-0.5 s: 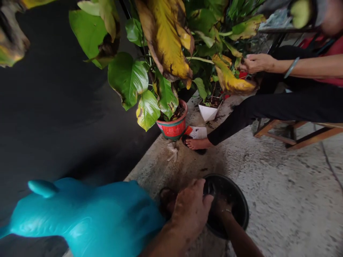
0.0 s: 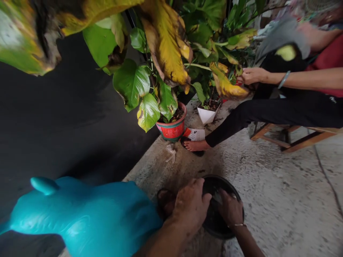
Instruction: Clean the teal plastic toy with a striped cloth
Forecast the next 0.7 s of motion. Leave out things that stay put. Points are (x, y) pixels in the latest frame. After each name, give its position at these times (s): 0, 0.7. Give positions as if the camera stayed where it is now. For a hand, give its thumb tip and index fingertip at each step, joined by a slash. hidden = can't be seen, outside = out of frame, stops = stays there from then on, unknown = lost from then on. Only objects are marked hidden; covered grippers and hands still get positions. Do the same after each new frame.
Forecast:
right hand: (219, 201)/(218, 190) (226, 206)/(220, 196)

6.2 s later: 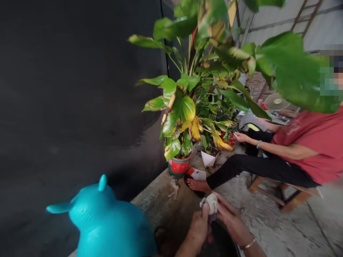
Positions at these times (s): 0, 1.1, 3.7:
white and purple striped cloth: (210, 205) outside outside
left hand: (205, 202)/(213, 222) outside outside
right hand: (217, 204)/(213, 195) outside (131, 252)/(131, 240)

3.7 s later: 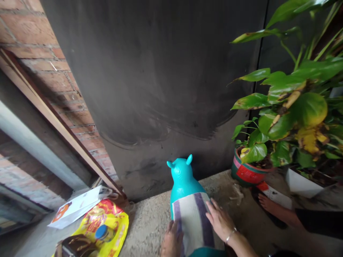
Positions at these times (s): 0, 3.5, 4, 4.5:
white and purple striped cloth: (193, 222) (193, 219) (188, 213) (192, 218)
left hand: (177, 233)/(178, 221) (187, 229)/(179, 221) (179, 217)/(173, 212) (184, 230)/(178, 223)

